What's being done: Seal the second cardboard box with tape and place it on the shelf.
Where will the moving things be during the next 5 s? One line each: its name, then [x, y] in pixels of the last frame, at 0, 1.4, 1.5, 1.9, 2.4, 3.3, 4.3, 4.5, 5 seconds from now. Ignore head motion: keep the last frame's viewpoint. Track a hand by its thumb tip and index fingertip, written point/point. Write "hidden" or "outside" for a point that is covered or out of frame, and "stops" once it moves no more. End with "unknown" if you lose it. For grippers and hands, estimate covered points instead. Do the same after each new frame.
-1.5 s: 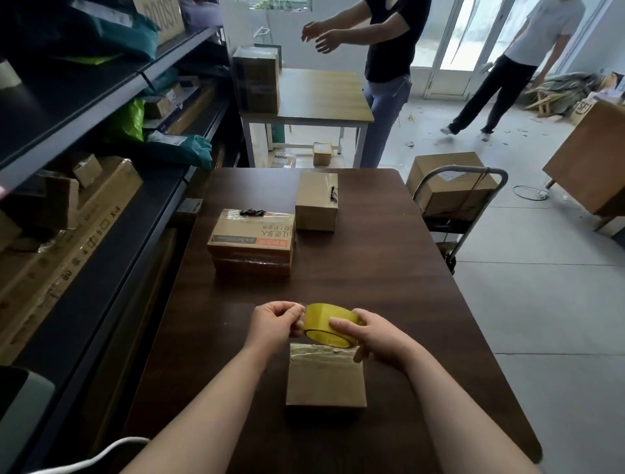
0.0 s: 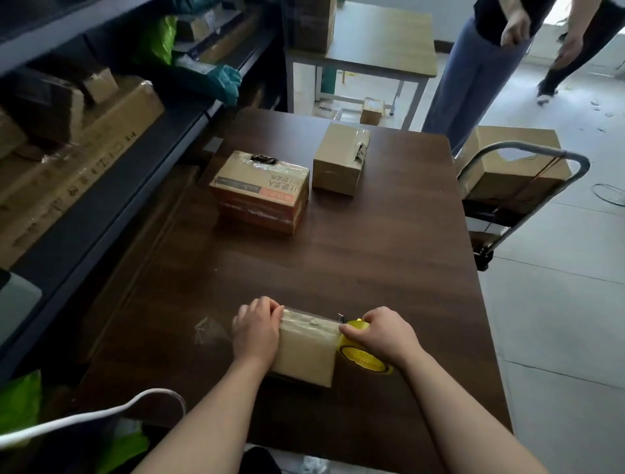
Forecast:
small brown cardboard box with white label: [305, 347] [289, 342] [288, 342] [289, 339] [287, 316] [309, 297] [334, 287] stops
yellow tape roll: [365, 349] [356, 354] [357, 356] [350, 352] [351, 371] [334, 370] [322, 371] [322, 376] [320, 367]
yellow and black utility knife: hidden [383, 339] [383, 339] [383, 339] [383, 339] [383, 339] [348, 285] [347, 282] [381, 328]
left hand: [279, 304]/[275, 311] [317, 345]/[314, 312] [316, 352]/[316, 319] [315, 338]/[294, 296] [304, 317]/[301, 282] [327, 336]/[303, 335] [324, 337]/[319, 326] [325, 337]/[321, 328] [326, 328]/[322, 330]
right hand: [339, 322]/[358, 324] [335, 325]/[355, 340] [335, 327]/[356, 344] [344, 324]/[363, 355] [347, 350]/[360, 373] [336, 352]/[330, 372] [336, 296]/[336, 301] [339, 293]/[337, 299] [373, 318]/[386, 344]

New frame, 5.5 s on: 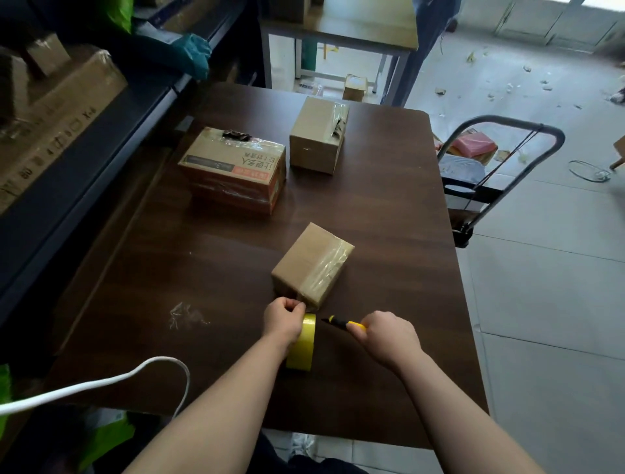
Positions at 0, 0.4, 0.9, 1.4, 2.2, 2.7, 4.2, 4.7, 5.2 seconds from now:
small brown cardboard box with white label: [312, 264] [312, 264] [313, 258] [304, 260] [311, 282] [315, 274] [307, 327] stops
yellow tape roll: [302, 342] [301, 341] [280, 346] [237, 290] [231, 306] [231, 306] [273, 255] [314, 259] [329, 259]
yellow and black utility knife: [359, 328] [367, 310] [372, 321] stops
left hand: [301, 302]/[299, 306] [304, 304]/[299, 305] [285, 306]/[279, 306] [252, 282]/[239, 260] [284, 266]/[272, 254] [297, 256]/[291, 260] [264, 264]/[265, 259] [306, 254]/[303, 251] [306, 240]/[302, 252]
right hand: [349, 320]/[364, 335] [366, 317]/[373, 306] [320, 294]/[317, 270] [333, 282]/[324, 264] [328, 290]/[330, 256] [319, 242]/[318, 252] [291, 271]/[287, 261] [310, 278]/[301, 274] [328, 279]/[320, 265]

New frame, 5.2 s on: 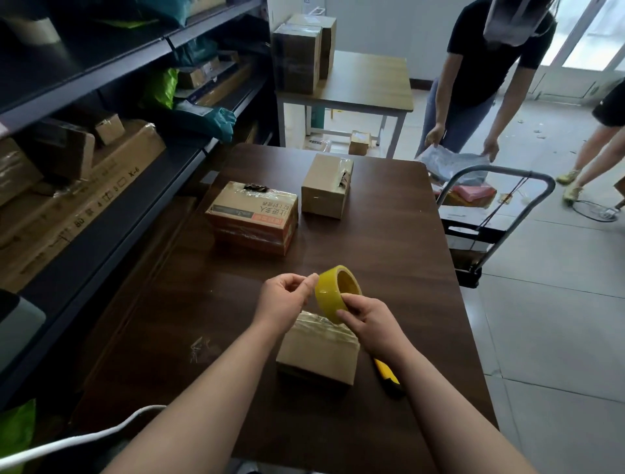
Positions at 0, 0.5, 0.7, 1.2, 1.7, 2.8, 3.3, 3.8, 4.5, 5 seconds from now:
yellow tape roll: [338, 293] [340, 295] [337, 298] [352, 311] [360, 312] [357, 343] [385, 364] [384, 370] [378, 381] [372, 384]
left hand: [316, 276]/[313, 287] [325, 295]/[322, 297] [315, 283]/[315, 287] [315, 289]/[312, 288] [316, 284]/[311, 289] [287, 308]/[284, 318] [279, 315]/[275, 322] [282, 317]/[278, 324] [310, 334]/[296, 309] [338, 355]/[288, 307]
right hand: [337, 311]/[330, 299] [336, 314]/[327, 305] [337, 305]/[333, 306] [343, 297]/[357, 308] [349, 301]/[368, 314] [349, 319]/[359, 340] [364, 345]/[388, 358] [362, 352]/[384, 364] [357, 357]/[380, 375] [356, 356]/[376, 376]

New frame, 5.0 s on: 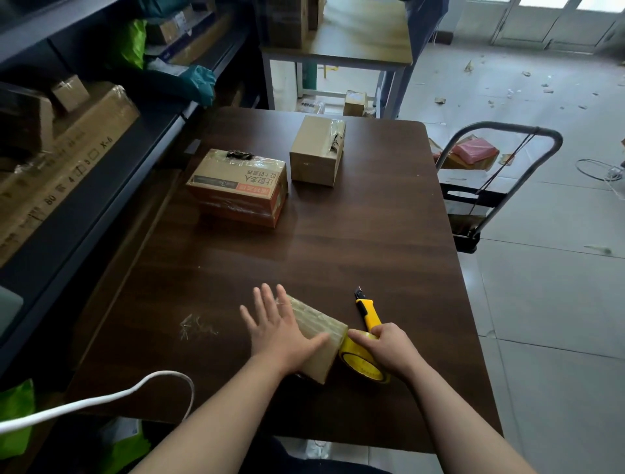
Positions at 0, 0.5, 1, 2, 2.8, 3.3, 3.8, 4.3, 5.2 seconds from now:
small brown cardboard box with white label: [305, 338] [285, 312] [252, 286] [227, 278] [276, 281] [265, 275] [257, 270] [257, 265] [282, 330]
yellow tape roll: [365, 356] [337, 308] [338, 314] [296, 312] [363, 311] [349, 312] [342, 312] [335, 315] [350, 293]
left hand: [330, 329]/[277, 282] [302, 316]/[258, 275] [274, 299]/[250, 276] [282, 312]/[242, 254] [272, 290]/[252, 269] [263, 292]/[247, 278] [258, 294]/[248, 284] [307, 310]/[257, 269] [235, 297]/[231, 308]
right hand: [348, 329]/[368, 348] [326, 280]/[340, 301] [322, 288]/[342, 303] [290, 281]/[309, 306] [350, 285]/[372, 306] [333, 284]/[351, 302] [325, 285]/[344, 300] [320, 289]/[337, 307] [333, 264]/[358, 284]

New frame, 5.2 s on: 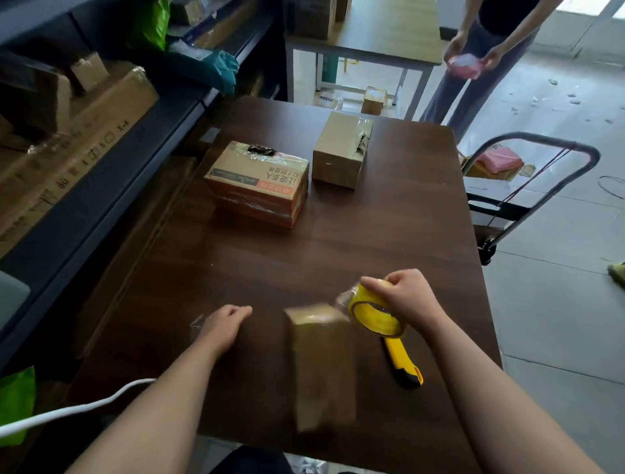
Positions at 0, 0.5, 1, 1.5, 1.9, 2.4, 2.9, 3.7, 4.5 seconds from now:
small brown cardboard box with white label: [322, 366] [341, 351] [334, 293] [339, 293] [345, 295] [324, 290] stops
yellow tape roll: [376, 310] [368, 286] [350, 244] [376, 258] [388, 257] [395, 301] [425, 339] [428, 341] [431, 371]
left hand: [251, 302]/[245, 312] [321, 291]/[325, 282] [325, 296]/[299, 242] [337, 320]/[316, 242] [329, 316]/[323, 257] [305, 320]/[314, 282] [311, 318]/[348, 264] [316, 317]/[349, 262] [316, 318]/[350, 264]
right hand: [360, 278]/[385, 301] [358, 256]/[373, 277] [336, 217]/[351, 236] [371, 228]/[387, 252] [385, 226]/[400, 252] [383, 265]/[398, 288] [410, 306]/[422, 329] [409, 340]/[429, 345] [417, 335]/[425, 356]

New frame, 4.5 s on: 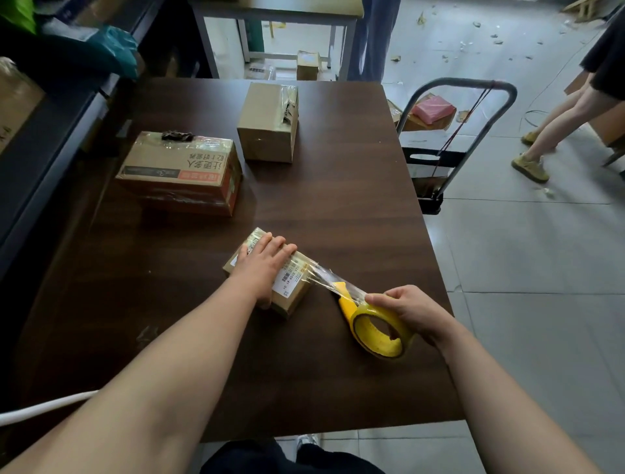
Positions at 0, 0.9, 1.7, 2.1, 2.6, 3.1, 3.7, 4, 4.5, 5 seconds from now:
small brown cardboard box with white label: [270, 272] [272, 273] [284, 270] [259, 271] [237, 276] [236, 279] [262, 290] [247, 293] [242, 297] [224, 273]
yellow tape roll: [380, 329] [387, 324] [372, 264] [327, 256] [290, 267] [287, 278] [299, 261] [311, 260] [304, 271] [281, 296]
left hand: [267, 303]/[293, 242] [269, 303]/[296, 241] [273, 308]/[263, 237] [251, 309]/[231, 241] [234, 324]/[207, 245] [251, 305]/[250, 230] [245, 323]/[238, 246] [220, 336]/[208, 260] [212, 343]/[201, 272] [209, 265]/[195, 231]
right hand: [362, 298]/[374, 316] [365, 303]/[383, 314] [347, 256]/[365, 259] [306, 250]/[322, 254] [271, 256]/[283, 263] [260, 261]/[284, 269] [280, 247]/[303, 254] [283, 252]/[312, 253] [274, 261]/[299, 259] [269, 270]/[288, 290]

